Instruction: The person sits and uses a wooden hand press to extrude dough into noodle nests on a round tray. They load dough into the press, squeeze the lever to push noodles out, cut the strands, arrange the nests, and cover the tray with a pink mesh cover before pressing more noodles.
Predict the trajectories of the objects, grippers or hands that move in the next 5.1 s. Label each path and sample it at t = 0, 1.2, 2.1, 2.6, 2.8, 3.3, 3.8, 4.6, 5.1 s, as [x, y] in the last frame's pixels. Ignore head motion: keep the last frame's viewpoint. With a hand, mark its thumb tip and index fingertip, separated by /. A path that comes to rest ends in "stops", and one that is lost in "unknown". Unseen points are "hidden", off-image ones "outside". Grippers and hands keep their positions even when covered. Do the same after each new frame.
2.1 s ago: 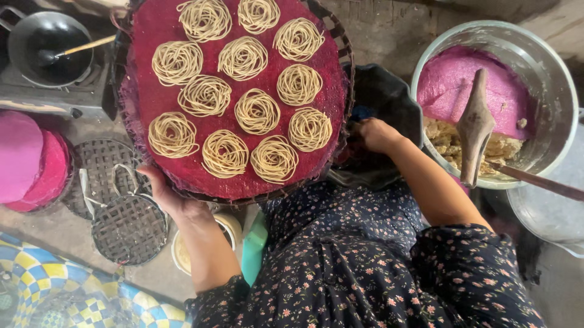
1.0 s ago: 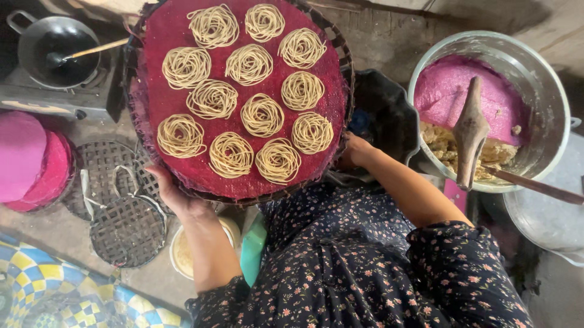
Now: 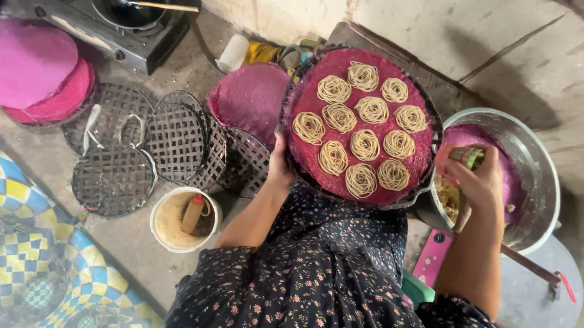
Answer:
round tray with red mesh and noodle nests: [360, 126] [360, 134] [363, 136] [363, 135] [365, 134] [364, 119] [323, 4] [347, 13] [353, 52]
orange-red fluted mould: [445, 160] [312, 162] [318, 159] [319, 155] [321, 153] [310, 139] [279, 86] [358, 47] [363, 81]
green fluted mould: [469, 158] [433, 168] [429, 103] [349, 67] [346, 65] [333, 47] outside outside [316, 29]
pink fluted mould: hidden hidden hidden [427, 107] [428, 106] [430, 71] [396, 23] outside [364, 8]
brown fluted mould: hidden hidden [418, 176] [421, 171] [422, 169] [438, 137] outside outside [398, 39]
thin dark strip: hidden hidden hidden hidden hidden hidden [387, 112] [424, 79] [443, 102]
left hand: [277, 133]/[299, 127] [286, 133]/[306, 136] [294, 131]/[308, 130] [300, 129]/[318, 133] [300, 128]/[318, 134] [281, 120]/[312, 126] [241, 81]/[271, 69] [336, 45]/[341, 38] [345, 76]/[349, 71]
right hand: [445, 164]/[471, 150] [411, 175]/[440, 158] [410, 108]/[442, 91] [333, 73]/[353, 51] [332, 67]/[360, 38] [550, 172]/[538, 149] [375, 166]/[364, 143] [519, 64]/[516, 56] [514, 91]/[506, 84]

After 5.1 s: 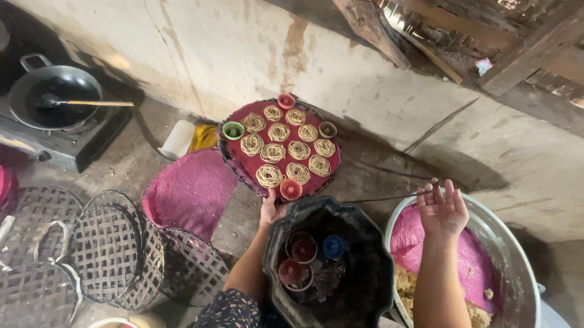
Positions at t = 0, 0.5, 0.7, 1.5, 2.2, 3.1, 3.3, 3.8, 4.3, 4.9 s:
round tray with red mesh and noodle nests: [281, 148] [289, 159] [290, 162] [287, 165] stops
orange-red fluted mould: [290, 190] [303, 197] [304, 204] [303, 208] stops
green fluted mould: [234, 130] [244, 151] [245, 154] [242, 162] stops
pink fluted mould: [287, 101] [289, 110] [289, 113] stops
brown fluted mould: [328, 129] [331, 138] [333, 141] [335, 147] stops
thin dark strip: [388, 198] [396, 199] [374, 195] [374, 195] [374, 195] [374, 195] [374, 195] hidden hidden hidden
round black woven lattice tray: [190, 266] [190, 266] [190, 266] [190, 266] [197, 275] [184, 275] [178, 288] [48, 287] [298, 248] [329, 299]
left hand: [270, 183]/[275, 174] [306, 202]/[310, 199] [303, 214]/[308, 211] [112, 302]/[121, 294] [133, 313]/[133, 307] [180, 285]/[185, 278] [148, 295]/[160, 286] outside [180, 251]/[179, 234] [179, 234]/[177, 222]
right hand: [459, 191]/[449, 183] [443, 184]/[439, 173] [397, 204]/[405, 191] outside outside outside outside outside outside outside

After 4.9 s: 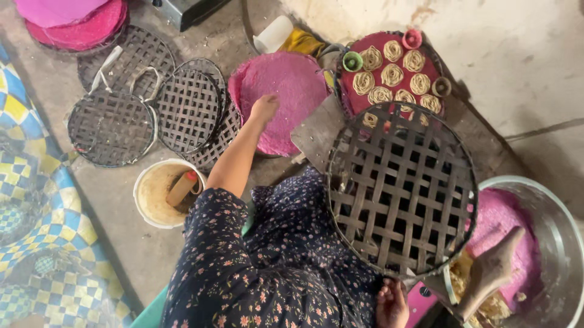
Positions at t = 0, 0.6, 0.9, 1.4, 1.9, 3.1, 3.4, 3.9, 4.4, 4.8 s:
round pink mesh sheet: [283, 98] [283, 98] [282, 95] [279, 87] [299, 49] [401, 197] [400, 200] [403, 219] stops
wooden press handle with plunger: [491, 272] [491, 272] [491, 272] [491, 272] [491, 272] [518, 291] [549, 305] [470, 279] [449, 259] [458, 268]
wooden press handle with metal barrel: hidden hidden hidden hidden hidden [495, 290] [521, 298] [444, 282] [428, 262] [438, 276]
left hand: [283, 97]/[282, 89] [285, 140]/[283, 133] [280, 139]/[282, 133] [270, 101]/[266, 97] [327, 40]/[316, 34] [363, 263]/[366, 261] [356, 271]/[367, 267] [431, 122]/[507, 168] [433, 132]/[486, 146] [444, 134]/[492, 150]
right hand: [402, 277]/[397, 268] [409, 282]/[406, 277] [408, 286]/[405, 281] [405, 279]/[404, 274] [387, 276]/[383, 268] [492, 306]/[492, 297] outside/[505, 327] outside/[428, 319] [463, 313]/[434, 322] outside

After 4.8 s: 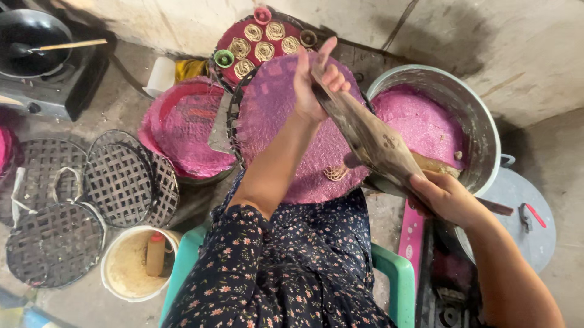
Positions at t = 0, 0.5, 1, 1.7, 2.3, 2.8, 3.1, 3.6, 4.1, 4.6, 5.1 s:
wooden press handle with plunger: [380, 144] [376, 141] [378, 167] [393, 152] [399, 129] [308, 148] [333, 142] [448, 160] [533, 167] [430, 151] [392, 167]
wooden press handle with metal barrel: [365, 157] [361, 149] [362, 173] [377, 159] [380, 131] [285, 147] [312, 145] [400, 177] [391, 141] [372, 110] [360, 138]
long wooden spatula: [488, 205] [488, 205] [488, 205] [488, 205] [488, 205] [488, 205] [488, 205] [488, 205] [488, 205] [463, 201] [430, 171]
left hand: [294, 49]/[336, 40] [282, 32]/[327, 21] [289, 58]/[340, 55] [353, 145]/[347, 153] [372, 154]/[379, 116] [312, 160]/[308, 130] [323, 152]/[311, 139] [399, 178]/[390, 160] [394, 158]/[402, 147] [398, 136]/[401, 117] [376, 162]/[382, 142]
right hand: [413, 177]/[408, 197] [410, 180]/[403, 172] [410, 210]/[401, 209] [419, 199]/[411, 205] [415, 180]/[399, 181] [361, 161]/[357, 157] [368, 135]/[366, 124] [436, 143]/[463, 111] outside [450, 194]/[452, 197] [399, 170]/[408, 173]

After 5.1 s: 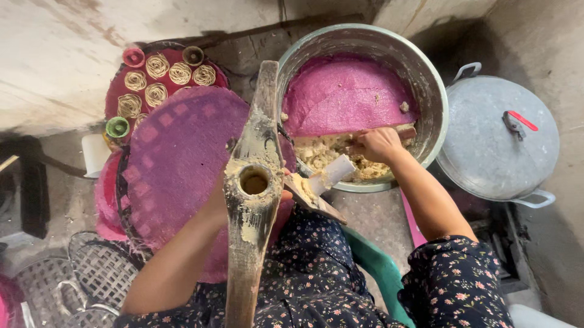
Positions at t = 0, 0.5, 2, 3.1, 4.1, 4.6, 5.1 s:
wooden press handle with plunger: [307, 193] [307, 198] [303, 210] [338, 170] [333, 160] [329, 172] [356, 153]
wooden press handle with metal barrel: [254, 182] [246, 191] [259, 181] [324, 107] [333, 116] [337, 126] [342, 109]
long wooden spatula: [383, 137] [359, 130] [428, 170] [456, 78] [461, 86] [428, 116] [380, 125]
lump of yellow dough: hidden hidden [363, 165] [326, 117] [337, 128] [344, 136] [348, 109]
left hand: [284, 200]/[282, 172] [276, 211]/[278, 177] [283, 202]/[274, 185] [318, 107]/[326, 109] [323, 127]/[319, 114] [331, 132]/[326, 123] [337, 124]/[334, 120]
right hand: [351, 150]/[364, 147] [345, 146]/[353, 147] [412, 174]/[418, 169] [418, 96]/[437, 83] [432, 97]/[451, 87] [376, 142]/[386, 130] [384, 136]/[381, 135]

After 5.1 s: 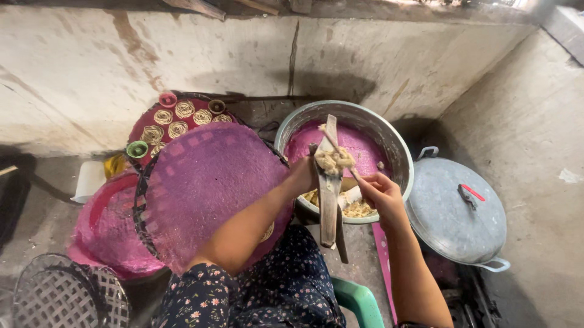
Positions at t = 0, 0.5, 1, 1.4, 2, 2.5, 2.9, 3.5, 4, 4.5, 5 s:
wooden press handle with plunger: [338, 202] [334, 201] [337, 202] [313, 202] [296, 190] [286, 191] [250, 197] [276, 193] [298, 148] [271, 176] [246, 196]
wooden press handle with metal barrel: [328, 164] [328, 159] [333, 159] [284, 145] [230, 207] [254, 210] [242, 208] [252, 232] [275, 184] [250, 208] [231, 225]
long wooden spatula: [358, 175] [377, 176] [374, 182] [399, 199] [361, 229] stops
lump of yellow dough: [334, 159] [330, 154] [333, 148] [284, 143] [230, 208] hidden hidden hidden hidden hidden hidden
left hand: [323, 175]/[321, 173] [320, 164]/[318, 159] [327, 171]/[322, 167] [296, 147]/[298, 148] [238, 221]/[239, 187] [253, 234]/[253, 211] [246, 232]/[243, 203] [204, 164]/[203, 104] [210, 110]/[213, 72] [152, 110]/[198, 96] [132, 142]/[160, 144]
right hand: [360, 183]/[359, 183] [372, 179]/[384, 177] [368, 181]/[375, 178] [391, 196]/[403, 195] [303, 218]/[285, 178] [282, 247]/[297, 201] [283, 262]/[264, 227] [322, 225]/[281, 244] [316, 190]/[305, 202] [309, 209]/[282, 210] [290, 223]/[274, 227]

